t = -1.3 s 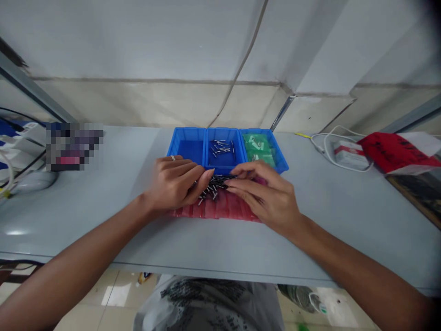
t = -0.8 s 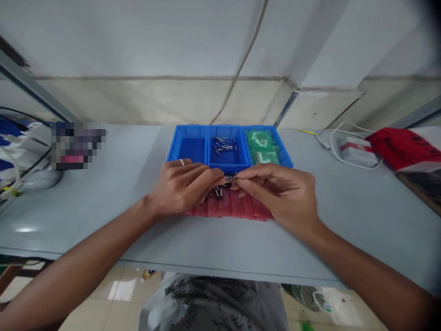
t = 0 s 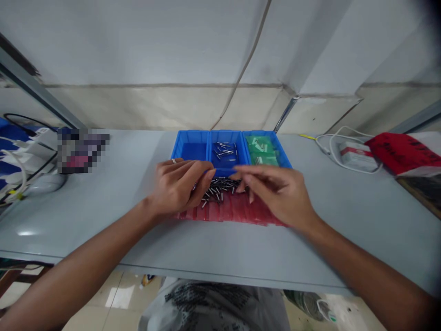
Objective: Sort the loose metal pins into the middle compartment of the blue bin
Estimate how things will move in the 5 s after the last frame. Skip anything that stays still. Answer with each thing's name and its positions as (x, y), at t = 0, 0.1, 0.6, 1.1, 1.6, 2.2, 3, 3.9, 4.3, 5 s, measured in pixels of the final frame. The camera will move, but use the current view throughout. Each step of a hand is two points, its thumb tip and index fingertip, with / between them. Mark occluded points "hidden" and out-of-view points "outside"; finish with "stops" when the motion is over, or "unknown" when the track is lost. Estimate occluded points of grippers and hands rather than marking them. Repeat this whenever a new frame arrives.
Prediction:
left hand: (210, 172)/(211, 172) (212, 173)/(211, 174) (213, 174)/(207, 179) (214, 175)/(207, 181) (217, 177)/(211, 181) (226, 190)/(225, 182) (220, 180)/(217, 179) (208, 173)/(192, 189) (213, 175)/(196, 189) (220, 185)/(218, 183)
right hand: (245, 179)/(235, 166) (235, 192)/(223, 188) (237, 191)/(225, 190) (235, 192)/(223, 191) (243, 182)/(234, 175) (247, 178)/(247, 174) (244, 181)/(241, 176) (239, 190)/(225, 189) (242, 183)/(232, 180) (244, 180)/(244, 177)

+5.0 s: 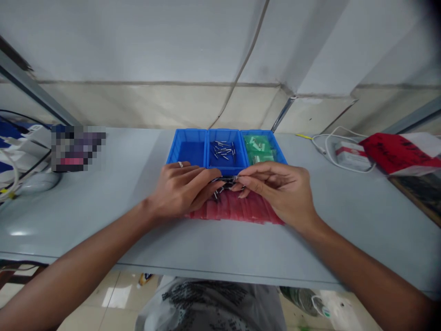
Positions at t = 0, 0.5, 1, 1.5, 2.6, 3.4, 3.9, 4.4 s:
black and silver metal pin: (229, 177) (225, 158) hidden hidden hidden hidden hidden hidden
left hand: (217, 184)/(215, 181) (213, 177)/(208, 182) (213, 179)/(206, 184) (221, 188)/(219, 179) (209, 173)/(206, 177) (213, 174)/(204, 181) (219, 183)/(217, 181) (211, 173)/(209, 177)
right hand: (241, 179)/(241, 176) (248, 166)/(242, 146) (236, 186)/(225, 184) (237, 180)/(234, 178) (251, 166)/(247, 150) (241, 179)/(232, 178) (242, 183)/(238, 178) (254, 164)/(248, 143)

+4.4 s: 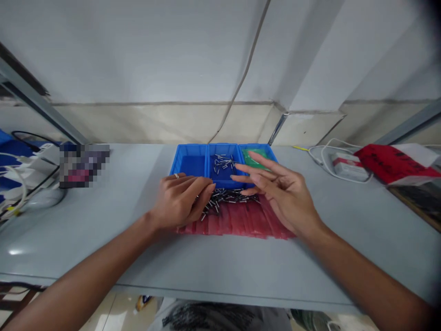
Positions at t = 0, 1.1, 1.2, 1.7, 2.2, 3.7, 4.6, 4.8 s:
left hand: (212, 187)/(210, 191) (219, 198)/(218, 195) (219, 197)/(218, 195) (209, 187)/(209, 189) (211, 181)/(215, 167) (210, 183)/(216, 174) (210, 185)/(215, 179) (212, 186)/(216, 179)
right hand: (253, 177)/(246, 158) (242, 195)/(240, 191) (243, 196)/(241, 191) (242, 194)/(230, 183) (241, 197)/(230, 194) (251, 178)/(247, 160) (243, 201)/(229, 198) (243, 196)/(235, 197)

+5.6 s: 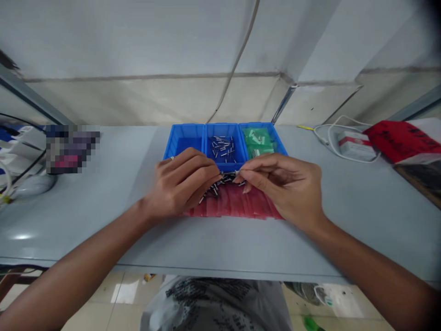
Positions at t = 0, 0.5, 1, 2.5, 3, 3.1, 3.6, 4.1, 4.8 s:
left hand: (216, 177)/(218, 174) (213, 178)/(208, 183) (212, 176)/(199, 186) (215, 178)/(209, 181) (211, 174)/(206, 179) (212, 173)/(205, 180) (212, 175)/(204, 182) (217, 180)/(218, 177) (215, 178)/(211, 181)
right hand: (244, 173)/(244, 169) (246, 167)/(246, 164) (241, 183)/(227, 178) (247, 172)/(244, 164) (239, 186)/(223, 182) (239, 185)/(225, 181) (240, 180)/(230, 176) (241, 179)/(239, 174) (245, 171)/(243, 166)

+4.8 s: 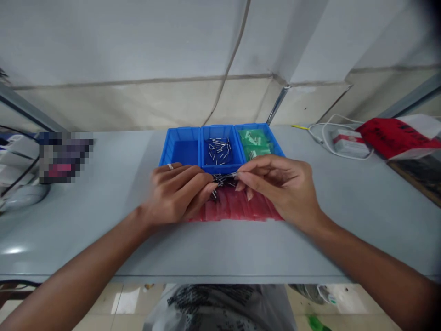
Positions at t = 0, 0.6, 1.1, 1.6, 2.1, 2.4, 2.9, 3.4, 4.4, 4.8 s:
black and silver metal pin: hidden hidden (216, 201) (214, 212) (207, 220) (209, 225) (204, 240) (227, 177) (227, 177) (226, 181)
left hand: (212, 183)/(208, 185) (195, 170)/(194, 179) (195, 172)/(193, 181) (197, 172)/(189, 186) (201, 172)/(190, 188) (202, 172)/(190, 188) (201, 174)/(189, 190) (203, 175)/(192, 189) (214, 182)/(208, 181) (217, 187)/(213, 181)
right hand: (242, 174)/(240, 170) (224, 201)/(208, 192) (219, 202)/(210, 199) (221, 217)/(203, 207) (220, 220)/(203, 218) (217, 221)/(213, 226) (213, 237)/(212, 237) (241, 182)/(229, 179) (242, 183)/(240, 178) (242, 184)/(241, 180)

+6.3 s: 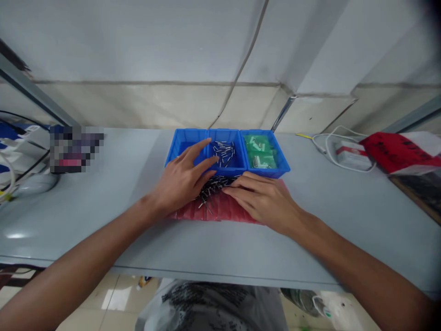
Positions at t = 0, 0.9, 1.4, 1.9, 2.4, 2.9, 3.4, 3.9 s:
black and silver metal pin: hidden (237, 184) (231, 191) (230, 179) (230, 181) (231, 180) (234, 164) hidden
left hand: (210, 173)/(217, 159) (215, 175)/(220, 163) (222, 194)/(229, 191) (219, 185)/(218, 180) (218, 184)/(216, 183) (221, 188)/(217, 183) (214, 184)/(211, 175) (211, 179)/(212, 175)
right hand: (235, 194)/(221, 190) (240, 179)/(238, 181) (229, 199)/(241, 188) (241, 182)/(242, 177) (242, 184)/(243, 178) (242, 184)/(244, 178) (250, 170)/(249, 162) (232, 193)/(217, 191)

